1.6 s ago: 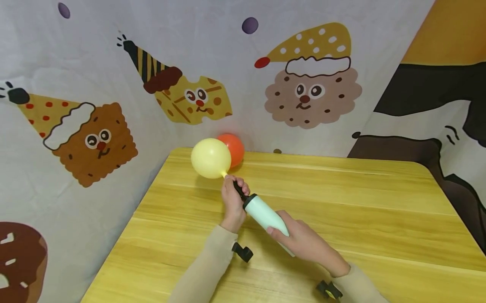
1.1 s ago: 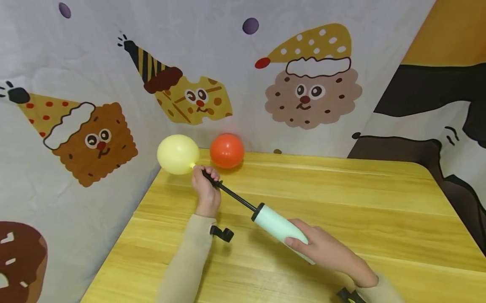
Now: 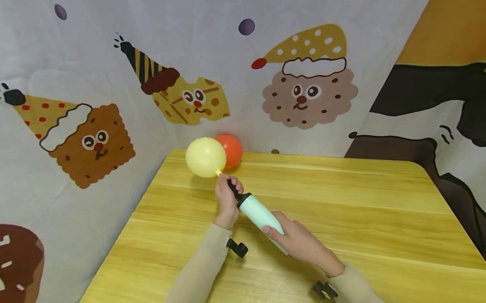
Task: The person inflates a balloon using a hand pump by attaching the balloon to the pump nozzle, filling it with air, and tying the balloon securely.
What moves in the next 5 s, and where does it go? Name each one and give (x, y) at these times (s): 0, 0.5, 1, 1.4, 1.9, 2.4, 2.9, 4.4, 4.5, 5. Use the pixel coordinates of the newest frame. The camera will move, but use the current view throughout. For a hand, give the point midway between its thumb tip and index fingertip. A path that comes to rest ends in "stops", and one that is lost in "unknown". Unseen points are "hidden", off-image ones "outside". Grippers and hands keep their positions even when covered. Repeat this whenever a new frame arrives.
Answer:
yellow balloon: (206, 157) (178, 151) (205, 158) (196, 149) (194, 152) (221, 138) (184, 125) (181, 136) (188, 137) (206, 147)
mint green hand pump: (257, 213) (264, 223) (256, 215) (259, 215) (266, 226) (261, 210) (262, 217) (267, 222) (266, 222) (258, 213)
left hand: (226, 175) (203, 168) (229, 181) (218, 171) (216, 169) (242, 168) (211, 150) (208, 158) (212, 161) (232, 175)
right hand: (266, 223) (276, 233) (264, 225) (270, 225) (278, 236) (269, 221) (273, 228) (279, 233) (277, 232) (267, 223)

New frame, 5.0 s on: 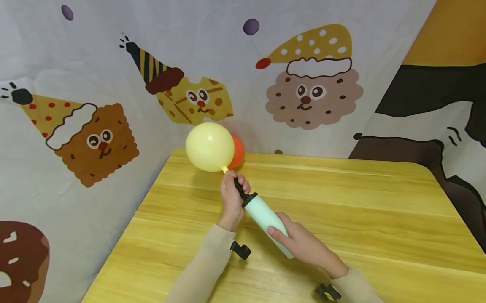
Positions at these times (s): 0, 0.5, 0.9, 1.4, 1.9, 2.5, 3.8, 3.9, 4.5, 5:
yellow balloon: (210, 146) (197, 143) (185, 152) (203, 154) (209, 153) (204, 157) (200, 155) (206, 151) (240, 152) (254, 156)
mint green hand pump: (261, 214) (266, 218) (275, 230) (265, 220) (263, 216) (261, 214) (285, 219) (292, 217) (340, 200) (365, 199)
left hand: (235, 175) (221, 166) (212, 170) (229, 177) (234, 177) (228, 174) (224, 168) (226, 169) (248, 184) (255, 190)
right hand: (270, 224) (278, 227) (285, 238) (275, 230) (270, 224) (270, 223) (296, 227) (305, 225) (354, 213) (380, 211)

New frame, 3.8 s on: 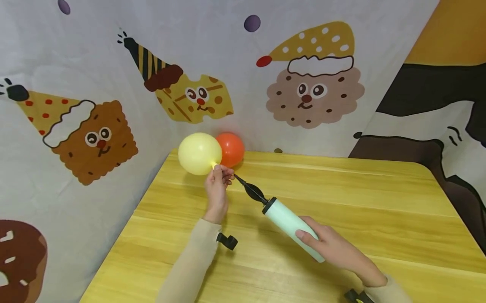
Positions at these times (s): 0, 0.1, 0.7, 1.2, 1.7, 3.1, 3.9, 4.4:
yellow balloon: (200, 154) (206, 150) (240, 151) (254, 155) (256, 158) (290, 171) (309, 163) (322, 157)
mint green hand pump: (286, 219) (292, 217) (341, 200) (365, 198) (370, 199) (382, 206) stops
left hand: (224, 167) (226, 168) (248, 183) (255, 190) (257, 191) (286, 209) (286, 210) (285, 214)
right hand: (297, 226) (305, 225) (354, 212) (380, 210) (384, 215) (287, 199) (290, 189) (299, 180)

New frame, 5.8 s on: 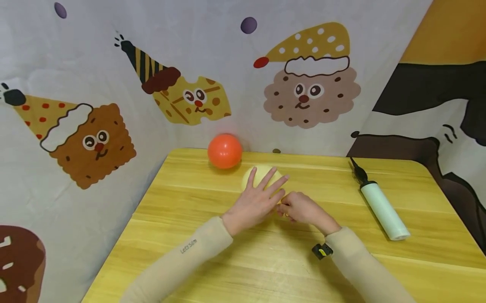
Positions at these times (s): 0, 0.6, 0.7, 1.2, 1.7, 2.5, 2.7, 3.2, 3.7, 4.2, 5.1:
yellow balloon: (263, 181) (237, 188) (237, 187) (244, 193) (247, 189) (233, 177) (233, 174) (233, 176) (255, 210) (261, 231) (272, 212)
left hand: (280, 203) (261, 199) (259, 199) (272, 202) (268, 210) (257, 191) (257, 188) (258, 188) (275, 200) (276, 206) (266, 172)
right hand: (280, 213) (285, 214) (286, 214) (280, 215) (281, 217) (292, 218) (296, 222) (303, 215) (300, 173) (301, 164) (288, 192)

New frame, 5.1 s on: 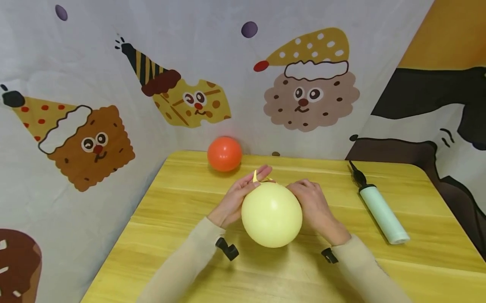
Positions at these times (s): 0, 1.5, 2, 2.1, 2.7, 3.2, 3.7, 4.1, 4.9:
yellow balloon: (272, 215) (269, 210) (274, 230) (272, 232) (267, 237) (269, 238) (269, 242) (269, 238) (269, 235)
left hand: (266, 175) (282, 192) (279, 195) (279, 197) (280, 201) (281, 201) (281, 203) (285, 202) (282, 197)

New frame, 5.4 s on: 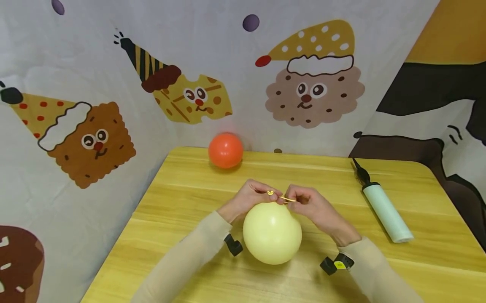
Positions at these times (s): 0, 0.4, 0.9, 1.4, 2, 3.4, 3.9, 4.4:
yellow balloon: (272, 233) (282, 231) (277, 228) (275, 227) (267, 231) (277, 225) (270, 225) (268, 227)
left hand: (281, 194) (286, 195) (283, 191) (278, 190) (277, 193) (279, 205) (278, 200) (278, 200)
right hand: (290, 207) (293, 194) (291, 192) (287, 191) (284, 195) (286, 196) (287, 199) (285, 200)

